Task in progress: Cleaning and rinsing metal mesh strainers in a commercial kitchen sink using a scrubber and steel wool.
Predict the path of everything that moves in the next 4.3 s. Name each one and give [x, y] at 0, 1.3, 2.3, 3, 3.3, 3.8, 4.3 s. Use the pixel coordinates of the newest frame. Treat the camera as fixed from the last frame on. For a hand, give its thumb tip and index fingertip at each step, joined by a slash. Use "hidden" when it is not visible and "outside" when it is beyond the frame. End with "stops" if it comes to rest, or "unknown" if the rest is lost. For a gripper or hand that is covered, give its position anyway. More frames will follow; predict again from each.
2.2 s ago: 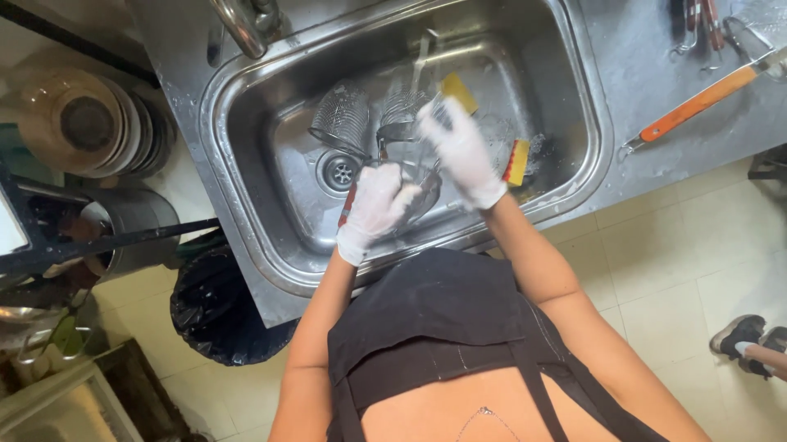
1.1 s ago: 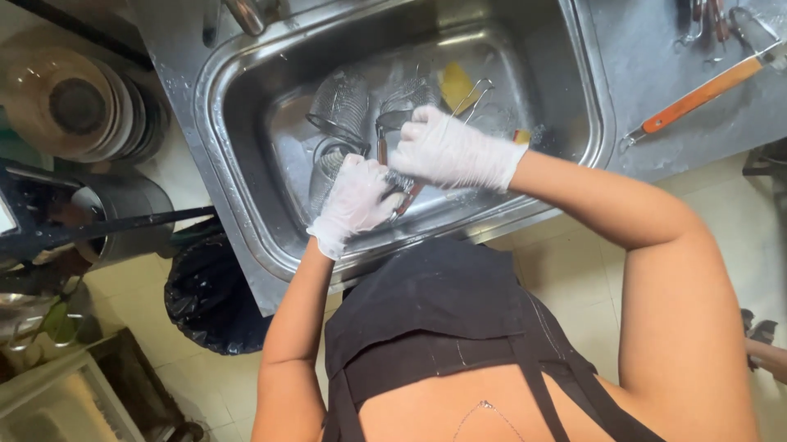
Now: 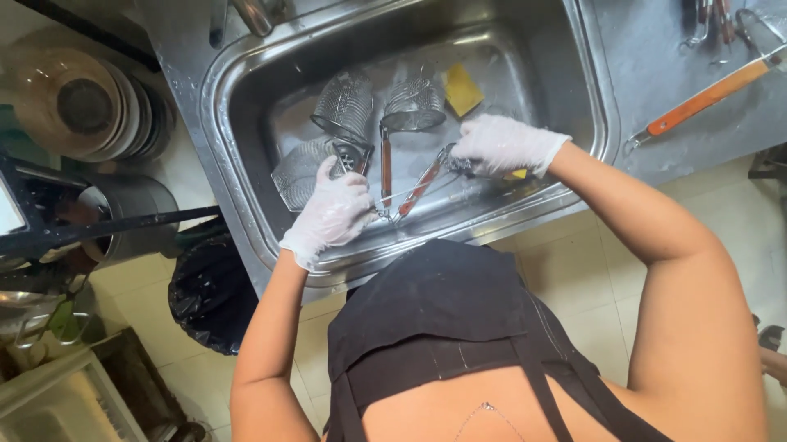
wire-handled mesh strainer: [320, 176] [392, 198] [399, 202] [387, 206] [378, 199] [395, 212] [390, 219]
steel wool scrubber: [460, 162] [501, 84] [432, 153] [511, 91] [498, 103] [558, 49] [507, 53]
left hand: [372, 217]/[366, 208] [415, 210]/[396, 211] [416, 194]/[399, 194] [413, 215]/[394, 216] [411, 208]/[390, 211] [414, 199]/[398, 207] [416, 204]/[406, 200]
right hand: [473, 167]/[465, 163] [476, 79]/[476, 77] [410, 147]/[415, 147] [491, 79]/[497, 80] [486, 75]/[498, 70] [556, 34]/[541, 34] [495, 53]/[503, 27]

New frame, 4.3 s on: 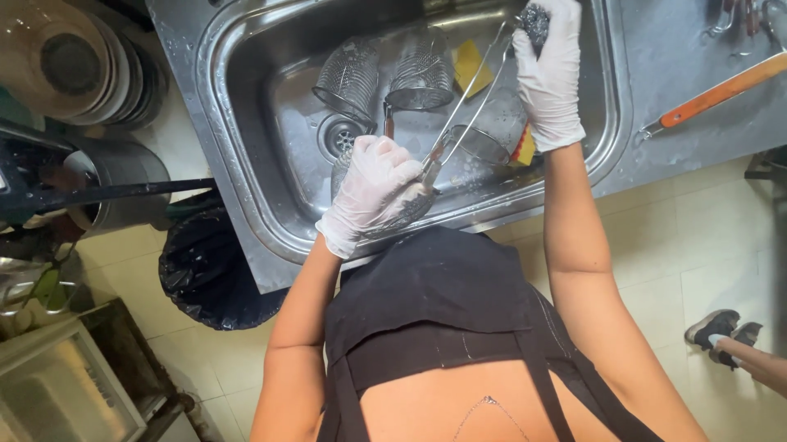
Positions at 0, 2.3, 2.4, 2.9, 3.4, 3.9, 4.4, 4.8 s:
wire-handled mesh strainer: [400, 196] [388, 166] [395, 169] [405, 178] [405, 180] [401, 186] [389, 179] [387, 180]
steel wool scrubber: [534, 25] outside [492, 56] [428, 137] [433, 138] [445, 115] [407, 156] [439, 129]
left hand: [428, 181]/[416, 177] [392, 124]/[380, 148] [402, 125]/[391, 146] [418, 142]/[402, 154] [418, 143]/[403, 157] [420, 156]/[404, 170] [403, 158]/[389, 170] [415, 162]/[399, 177]
right hand: [521, 24]/outside outside [498, 54]/[492, 36] [417, 142]/[416, 127] [419, 142]/[419, 126] [435, 121]/[436, 104] [404, 162]/[398, 154] [417, 158]/[407, 156]

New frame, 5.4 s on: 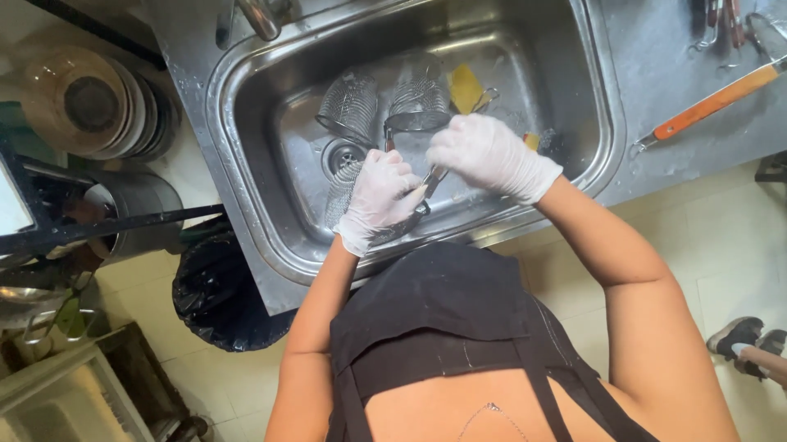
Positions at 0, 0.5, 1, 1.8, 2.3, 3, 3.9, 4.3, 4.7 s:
wire-handled mesh strainer: [387, 203] [385, 206] [398, 194] [395, 209] [388, 218] [376, 223] [394, 207] [401, 212] [403, 209]
steel wool scrubber: [482, 104] [524, 66] [422, 162] [511, 75] [509, 82] [454, 153] [425, 155] [452, 162] [459, 149]
left hand: [423, 185]/[412, 196] [404, 184]/[394, 198] [401, 173]/[395, 182] [417, 197]/[400, 206] [406, 201]/[400, 198] [412, 221]/[401, 214] [412, 172]/[409, 169] [424, 183]/[417, 183] [420, 187]/[423, 177]
right hand: [436, 163]/[435, 170] [522, 65]/[512, 61] [427, 160]/[419, 135] [497, 69]/[495, 63] [503, 98]/[504, 52] [468, 159]/[443, 153] [407, 173]/[421, 122] [424, 154]/[425, 145] [426, 152]/[432, 148]

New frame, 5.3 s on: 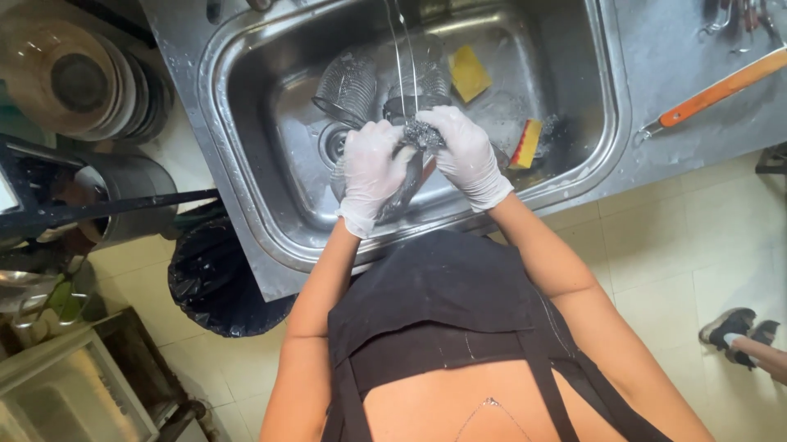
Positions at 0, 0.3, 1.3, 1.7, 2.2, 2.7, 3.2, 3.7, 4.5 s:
steel wool scrubber: [422, 135] [433, 130] [501, 66] [454, 137] [438, 153] [431, 141] [423, 184] [422, 162] [419, 139]
left hand: [417, 152]/[407, 146] [421, 152]/[413, 148] [408, 151]/[404, 154] [416, 148]/[407, 126] [418, 145]/[411, 128] [418, 144]/[414, 134] [414, 139]/[408, 130] [412, 140]/[414, 142] [408, 145]/[408, 149]
right hand: [416, 139]/[417, 119] [442, 114]/[432, 105] [483, 59]/[498, 21] [431, 129]/[432, 108] [419, 144]/[411, 142] [443, 136]/[408, 127] [424, 156]/[413, 166] [414, 149]/[405, 138] [413, 129]/[397, 119]

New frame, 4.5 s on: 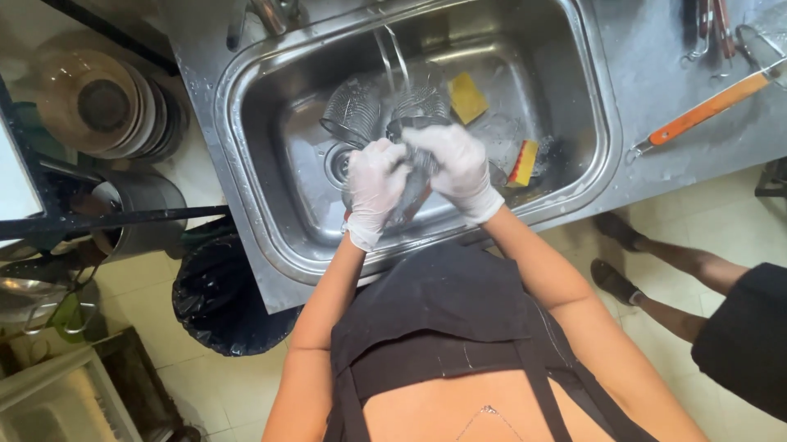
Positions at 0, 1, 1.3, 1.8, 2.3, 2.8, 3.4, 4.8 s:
wire-handled mesh strainer: [406, 184] [380, 193] [343, 251] [188, 356] [171, 420] outside [110, 414] [107, 402]
steel wool scrubber: [422, 152] [470, 171] [467, 198] [406, 295] [303, 397] outside [117, 423] [97, 405]
left hand: [411, 161]/[412, 164] [381, 184]/[377, 184] [338, 251]/[326, 253] [166, 337]/[157, 329] [158, 399]/[156, 391] outside [136, 405]/[121, 407] [128, 391]/[117, 385]
right hand: [416, 143]/[401, 134] [459, 171]/[458, 156] [461, 195]/[456, 188] [406, 303]/[420, 280] [304, 401]/[313, 386] outside [100, 417]/[100, 409] [91, 402]/[72, 394]

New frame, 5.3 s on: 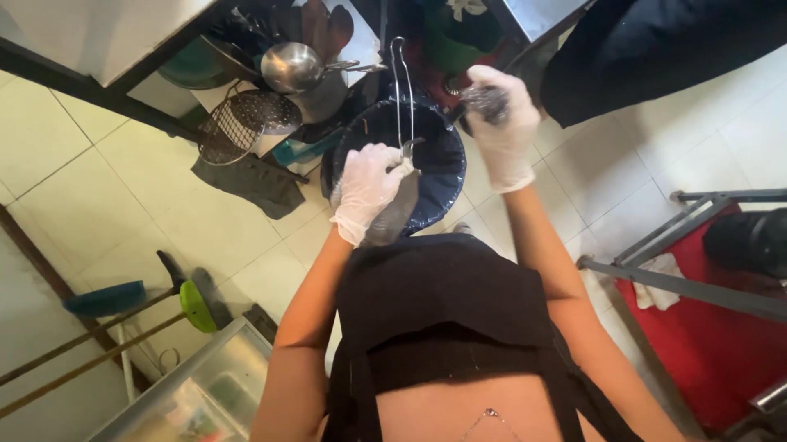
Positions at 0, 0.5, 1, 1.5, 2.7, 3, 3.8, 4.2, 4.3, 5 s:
wire-handled mesh strainer: [393, 199] [399, 193] [396, 186] [395, 189] [415, 188] [416, 194] [406, 188] [403, 164] [402, 159] [408, 153]
steel wool scrubber: [484, 103] [429, 144] [427, 138] [431, 138] [461, 164] [454, 163] [434, 172] [467, 167] [482, 156] [467, 177]
left hand: [411, 165]/[404, 166] [419, 166]/[411, 159] [415, 159]/[407, 154] [414, 162]/[409, 158] [437, 178]/[433, 159] [435, 178]/[427, 161] [421, 143]/[415, 146] [376, 113]/[373, 120] [368, 108]/[364, 125] [350, 89]/[394, 69]
right hand: [466, 101]/[466, 82] [415, 140]/[410, 128] [412, 148]/[403, 123] [407, 142]/[404, 127] [435, 155]/[435, 150] [450, 151]/[442, 142] [414, 180]/[424, 169] [445, 179]/[442, 165] [462, 153]/[460, 142] [431, 197]/[443, 168]

